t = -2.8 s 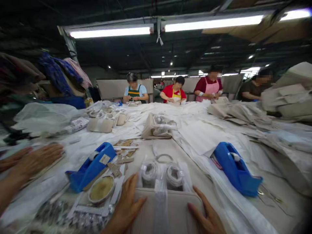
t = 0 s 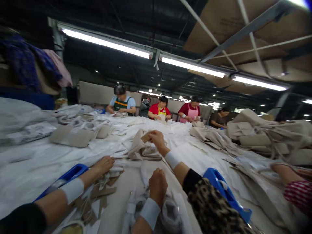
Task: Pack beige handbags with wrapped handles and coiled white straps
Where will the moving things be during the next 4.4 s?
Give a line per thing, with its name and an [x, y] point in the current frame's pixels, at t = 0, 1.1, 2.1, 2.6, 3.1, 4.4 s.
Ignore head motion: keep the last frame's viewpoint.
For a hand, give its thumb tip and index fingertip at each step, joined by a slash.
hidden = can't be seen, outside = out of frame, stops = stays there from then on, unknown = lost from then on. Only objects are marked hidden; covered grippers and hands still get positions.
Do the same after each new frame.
small brown hang tag with string: [146, 138] [177, 154] [178, 151] [177, 164] [176, 177] [161, 177]
left hand: [167, 176]/[165, 174] [169, 172]/[168, 167] [173, 179]/[172, 177] [163, 167]/[161, 168] [158, 163]/[157, 163] [160, 161]/[158, 161]
right hand: [145, 133]/[146, 134] [181, 153]/[181, 152] [183, 152]/[182, 151] [186, 164]/[183, 168] [178, 179]/[177, 174] [169, 167]/[166, 162]

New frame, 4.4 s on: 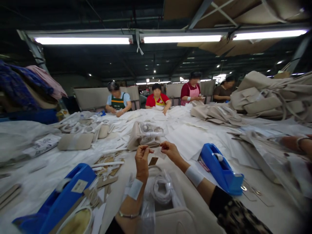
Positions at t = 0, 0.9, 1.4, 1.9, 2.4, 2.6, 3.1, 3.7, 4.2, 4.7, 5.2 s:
small brown hang tag with string: [154, 161] [160, 160] [152, 149] hidden hidden hidden hidden hidden hidden [162, 160] [164, 160]
left hand: [149, 148]/[147, 148] [153, 150]/[154, 144] [151, 149]/[153, 146] [150, 150]/[151, 146] [154, 162]/[157, 164] [156, 169]/[159, 170] [154, 172]/[157, 169] [154, 168]/[154, 163] [155, 160]/[152, 158] [157, 157]/[153, 156] [155, 157]/[151, 155]
right hand: [162, 151]/[160, 147] [163, 158]/[162, 151] [153, 151]/[153, 151] [160, 151]/[164, 153] [162, 146]/[166, 150] [159, 159]/[163, 160] [156, 168]/[161, 170] [159, 168]/[161, 168] [164, 161]/[162, 159] [165, 166]/[160, 159] [164, 158]/[163, 162]

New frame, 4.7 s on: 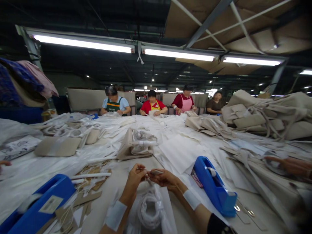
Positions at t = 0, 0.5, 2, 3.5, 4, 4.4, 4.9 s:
small brown hang tag with string: [155, 173] [156, 172] [150, 176] [159, 169] [148, 179] stops
left hand: [149, 169]/[145, 168] [147, 169]/[143, 167] [141, 169]/[142, 164] [153, 183]/[157, 184] [154, 182]/[156, 184] [145, 169]/[148, 169] [140, 171]/[144, 170]
right hand: [158, 181]/[152, 171] [157, 171]/[156, 175] [145, 175]/[150, 175] [159, 168]/[159, 170] [170, 180]/[174, 173] outside outside

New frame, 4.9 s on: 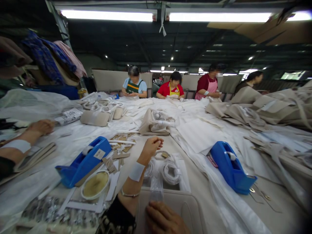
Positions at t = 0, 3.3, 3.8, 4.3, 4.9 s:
left hand: [161, 143]/[164, 143] [183, 168]/[180, 170] [184, 167]/[181, 173] [182, 168]/[178, 170] [181, 165]/[178, 169]
right hand: [150, 227]/[147, 219] [155, 90]/[155, 93] unknown

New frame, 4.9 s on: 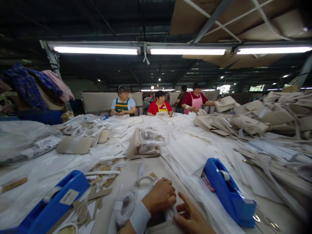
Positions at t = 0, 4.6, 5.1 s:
right hand: [175, 212]/[178, 194] [121, 136]/[124, 125] [116, 131]/[114, 118]

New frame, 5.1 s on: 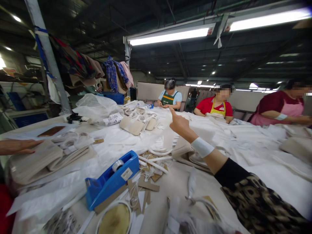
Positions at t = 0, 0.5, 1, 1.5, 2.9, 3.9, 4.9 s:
white foam wrapping strip: [169, 138] [210, 161] outside outside stops
right hand: [174, 123]/[175, 108] [193, 139]/[192, 132] outside outside outside outside unknown

